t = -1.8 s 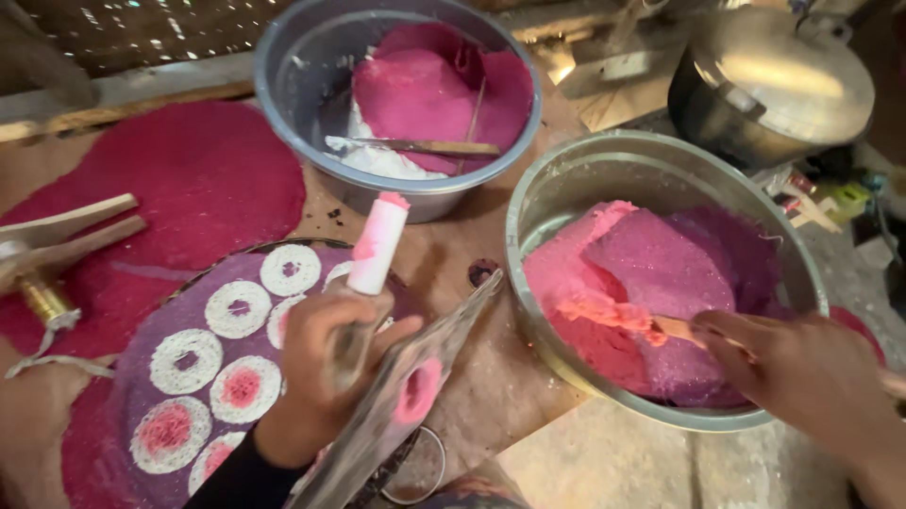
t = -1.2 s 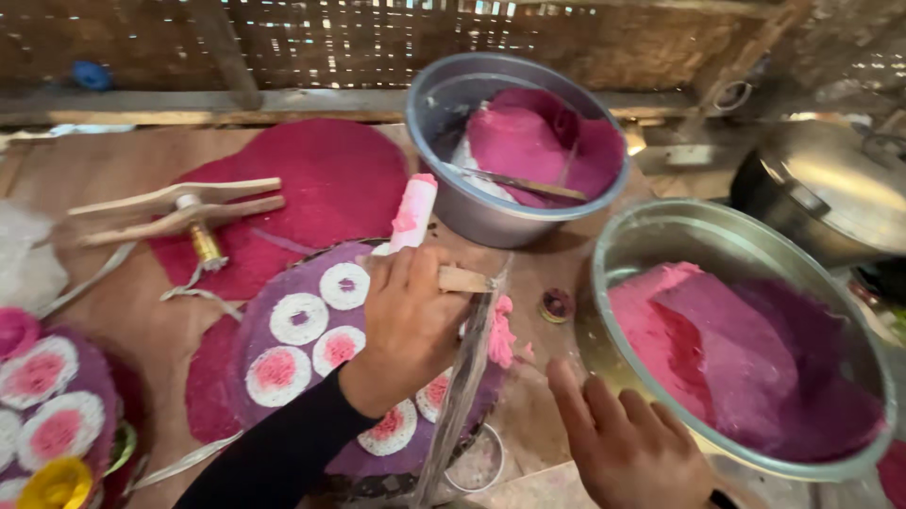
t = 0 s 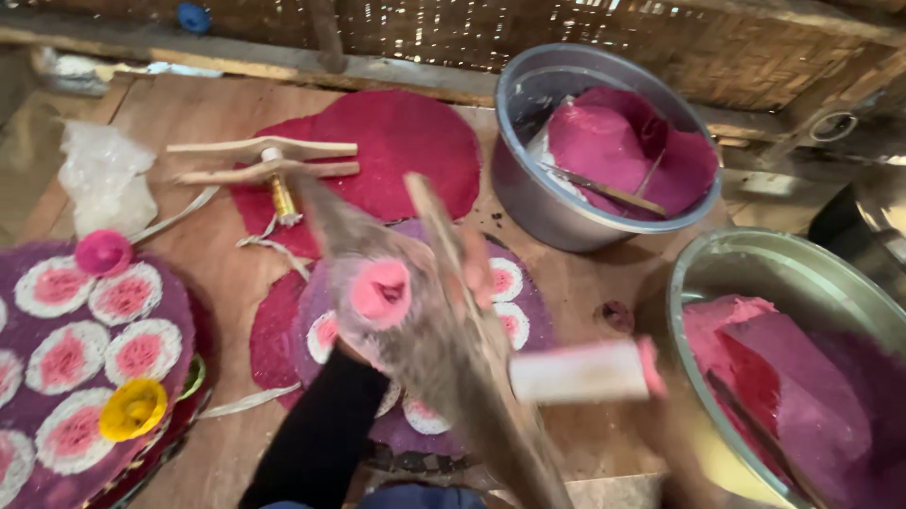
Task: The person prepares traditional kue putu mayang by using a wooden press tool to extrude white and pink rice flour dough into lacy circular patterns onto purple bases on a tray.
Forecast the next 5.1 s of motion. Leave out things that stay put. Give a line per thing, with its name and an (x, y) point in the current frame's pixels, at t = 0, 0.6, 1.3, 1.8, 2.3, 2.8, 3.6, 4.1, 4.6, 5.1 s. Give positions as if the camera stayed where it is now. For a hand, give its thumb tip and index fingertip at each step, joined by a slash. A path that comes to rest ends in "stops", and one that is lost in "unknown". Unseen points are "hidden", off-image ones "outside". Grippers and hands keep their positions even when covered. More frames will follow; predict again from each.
wooden press handle with white plunger: (503, 379) (574, 315) (503, 383) (640, 441) (656, 428) (644, 313) (446, 329) (428, 358) (420, 354) (391, 318)
wooden press handle with red dough barrel: (379, 294) (408, 350) (437, 395) (576, 391) (594, 385) (606, 282) (407, 382) (398, 391) (393, 385) (361, 349)
scoop of pink dough: (379, 291) (423, 345) hidden hidden hidden hidden hidden hidden hidden hidden
left hand: (443, 286)/(449, 263) (451, 361)/(454, 337) (456, 404)/(450, 386) (374, 220)/(358, 204) (359, 219)/(353, 225) (294, 327)/(296, 338) (179, 307)/(299, 234) (259, 334)/(291, 345) (252, 328)/(282, 343) (205, 288)/(240, 301)
right hand: (670, 366)/(667, 352) (551, 350)/(534, 328) (496, 459)/(504, 366) (555, 508)/(529, 436) (563, 493)/(545, 441) (590, 367)/(588, 339) (568, 397)/(539, 411) (508, 370)/(504, 379) (496, 367)/(517, 379) (464, 317)/(473, 330)

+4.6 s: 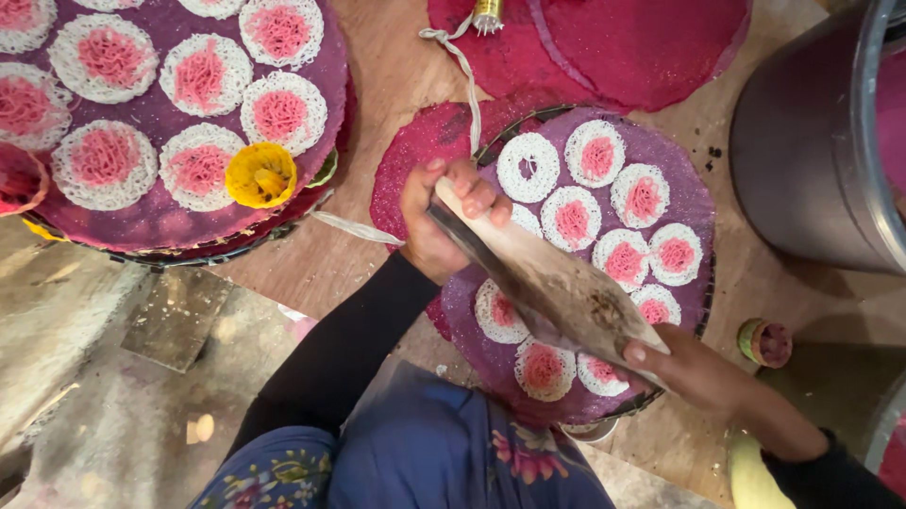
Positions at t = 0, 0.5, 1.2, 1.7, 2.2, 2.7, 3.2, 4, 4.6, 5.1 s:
wooden press handle with white plunger: (569, 288) (571, 234) (549, 204) outside (857, 486) (897, 312) (723, 218) (529, 259) (567, 206) outside
wooden press handle with red dough barrel: (521, 297) (518, 244) (498, 205) (793, 436) (794, 426) (840, 272) (629, 252) (486, 271) (508, 226) outside
round woven tray with purple cloth and twelve small cakes: (578, 266) (578, 266) (578, 266) (583, 298) (571, 284) (585, 286) (576, 283) stops
left hand: (432, 153)/(453, 191) (417, 77)/(444, 118) (399, 29)/(433, 86) (558, 143)/(559, 124) (531, 126)/(510, 125) (443, 223)/(432, 228) (505, 192)/(509, 58) (374, 143)/(396, 186) (327, 36)/(421, 77) (427, 303)/(402, 252)
right hand: (629, 348)/(625, 362) (638, 281)/(620, 289) (605, 268)/(607, 256) (673, 479)/(696, 421) (691, 458)/(700, 422) (756, 339)/(772, 312) (675, 386)/(674, 306) (591, 288)/(592, 322) (615, 306)/(612, 253) (681, 58)/(747, 56)

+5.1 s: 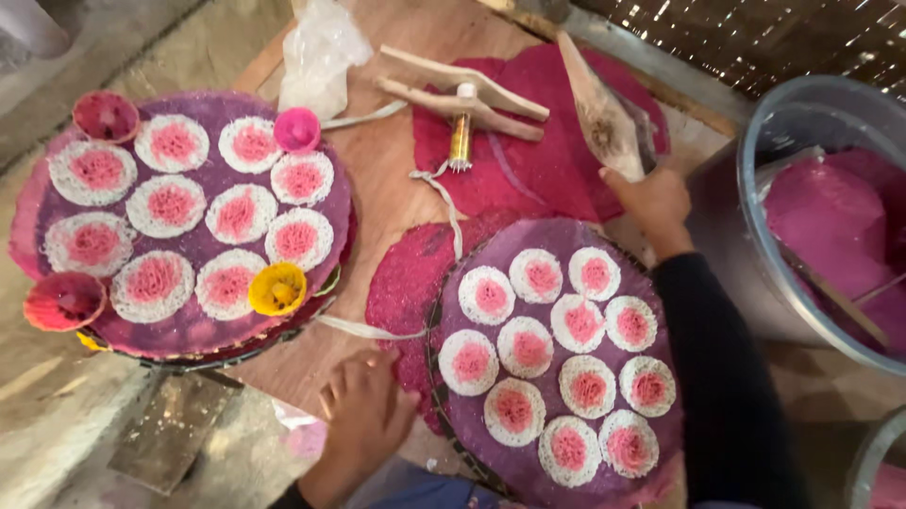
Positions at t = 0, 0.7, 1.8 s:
wooden press handle with white plunger: (606, 120) (593, 152) (593, 152)
wooden press handle with red dough barrel: (644, 134) (622, 136) (622, 136)
round woven tray with purple cloth and twelve small cakes: (559, 361) (559, 361) (263, 214)
left hand: (420, 396)/(394, 350) (434, 402)/(413, 360) (26, 262)/(40, 239)
right hand: (603, 176)/(653, 171) (689, 356)/(685, 354) (458, 142)/(458, 136)

